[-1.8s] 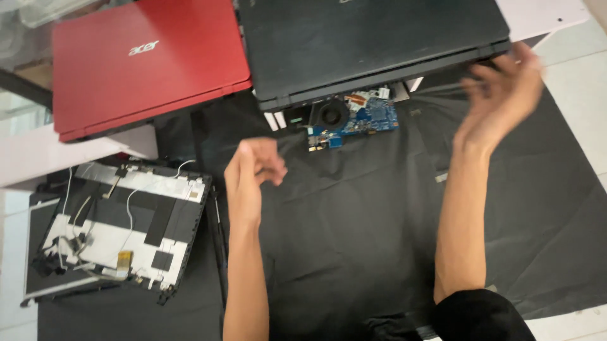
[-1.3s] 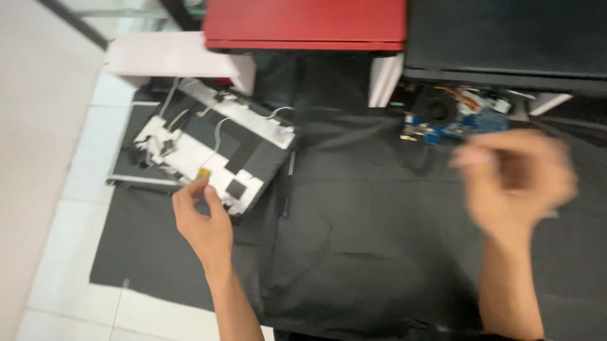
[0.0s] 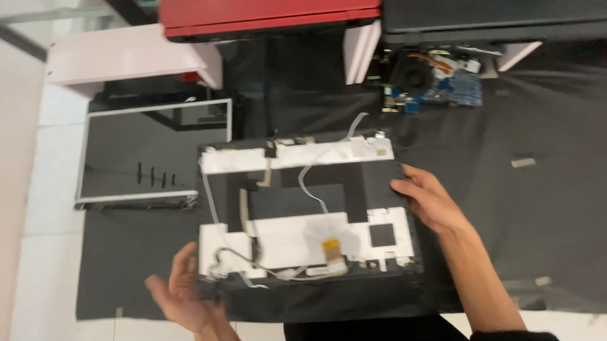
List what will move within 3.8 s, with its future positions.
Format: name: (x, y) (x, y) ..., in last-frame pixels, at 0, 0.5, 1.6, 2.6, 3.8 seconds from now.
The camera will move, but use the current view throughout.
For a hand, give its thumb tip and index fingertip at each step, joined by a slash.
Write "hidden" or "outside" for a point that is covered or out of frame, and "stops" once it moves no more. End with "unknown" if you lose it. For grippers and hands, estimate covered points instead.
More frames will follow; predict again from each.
black laptop lid cover with silver foil and wires: (305, 210) (373, 195) (373, 182) stops
left hand: (141, 290)/(184, 250) (287, 223)/(281, 215) (293, 218)/(285, 234) (334, 188)/(329, 178) (356, 88)/(351, 77)
right hand: (393, 184)/(380, 171) (450, 175)/(446, 166) (401, 242)/(401, 249) (478, 150)/(464, 153) (475, 66)/(485, 52)

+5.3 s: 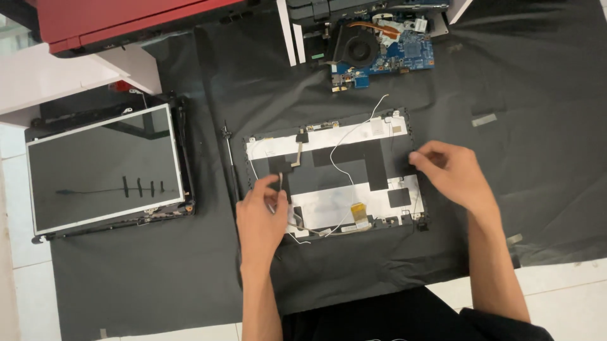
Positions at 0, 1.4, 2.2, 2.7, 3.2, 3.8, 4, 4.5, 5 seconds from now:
black laptop lid cover with silver foil and wires: (332, 178) (336, 167) (336, 191) stops
left hand: (282, 195)/(274, 178) (272, 181)/(261, 168) (360, 141)/(362, 128) (351, 122)/(364, 112) (352, 126)/(368, 115) (355, 127)/(370, 115) stops
right hand: (413, 156)/(414, 157) (409, 141)/(415, 138) (405, 124)/(412, 119) (388, 114)/(391, 104) (395, 111)/(399, 109) (390, 111)/(397, 108) (390, 109)/(397, 107) (392, 105)/(401, 106) (395, 108)/(401, 106)

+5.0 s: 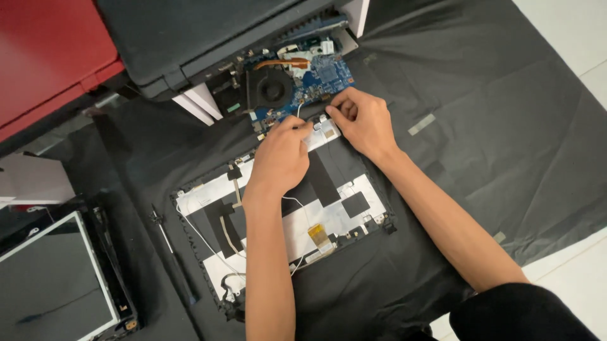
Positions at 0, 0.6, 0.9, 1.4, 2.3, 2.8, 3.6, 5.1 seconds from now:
left hand: (300, 143)/(312, 127) (309, 141)/(315, 119) (310, 142)/(320, 119) (309, 153)/(319, 114) (309, 151)/(320, 115) (310, 153)/(320, 115) (305, 151)/(323, 110) (294, 158)/(320, 117)
right hand: (329, 111)/(335, 108) (335, 113)/(338, 113) (332, 110)/(336, 108) (336, 109)/(337, 108) (340, 122)/(336, 115) (339, 129)/(335, 118) (338, 143)/(326, 127) (334, 156)/(326, 145)

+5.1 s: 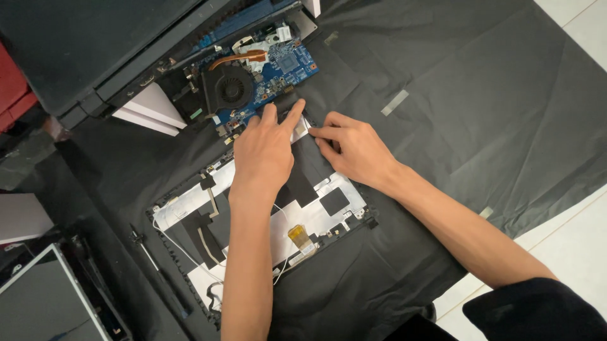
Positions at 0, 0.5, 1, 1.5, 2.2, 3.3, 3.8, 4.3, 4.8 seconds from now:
left hand: (280, 150)/(302, 103) (284, 144)/(298, 98) (286, 137)/(298, 99) (288, 129)/(298, 97) (289, 137)/(299, 95) (278, 138)/(296, 107) (282, 134)/(297, 102) (286, 135)/(299, 99) (288, 136)/(308, 95)
right hand: (320, 143)/(311, 132) (327, 127)/(320, 122) (332, 116)/(332, 110) (323, 94)/(324, 91) (317, 118)/(317, 114) (330, 103)/(331, 99) (332, 106)/(332, 104) (327, 114)/(326, 112) (326, 115)/(325, 110)

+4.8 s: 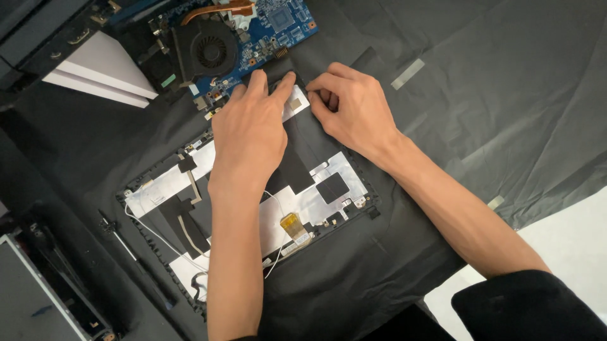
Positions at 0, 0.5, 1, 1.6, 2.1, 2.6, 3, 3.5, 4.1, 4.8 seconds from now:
left hand: (270, 123)/(290, 74) (276, 118)/(298, 76) (275, 125)/(300, 81) (274, 129)/(300, 77) (274, 127)/(300, 83) (276, 127)/(301, 80) (281, 123)/(301, 81) (279, 127)/(299, 82) (284, 123)/(304, 79) (286, 126)/(305, 80)
right hand: (311, 96)/(310, 91) (311, 102)/(310, 92) (317, 104)/(317, 100) (316, 97)/(319, 91) (326, 101)/(327, 97) (322, 111)/(325, 106) (321, 111)/(321, 100) (331, 108)/(322, 97) (331, 101)/(318, 91) (336, 106)/(327, 95)

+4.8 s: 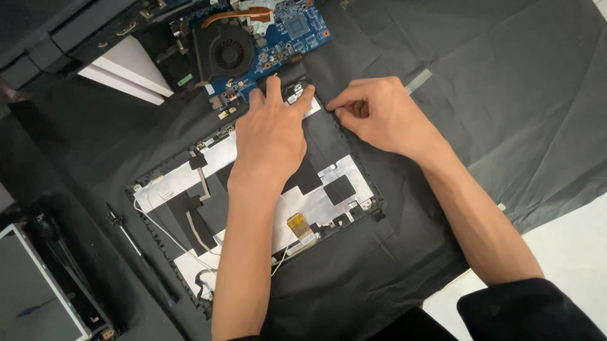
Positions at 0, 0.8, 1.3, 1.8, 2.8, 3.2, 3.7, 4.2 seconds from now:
left hand: (290, 131)/(310, 89) (291, 133)/(310, 89) (290, 133)/(308, 90) (289, 132)/(308, 90) (286, 135)/(304, 92) (278, 133)/(296, 92) (282, 142)/(313, 101) (291, 142)/(319, 108)
right hand: (340, 113)/(331, 103) (334, 106)/(328, 103) (339, 112)/(332, 103) (334, 109)/(329, 106) (339, 108)/(332, 103) (340, 119)/(333, 112) stops

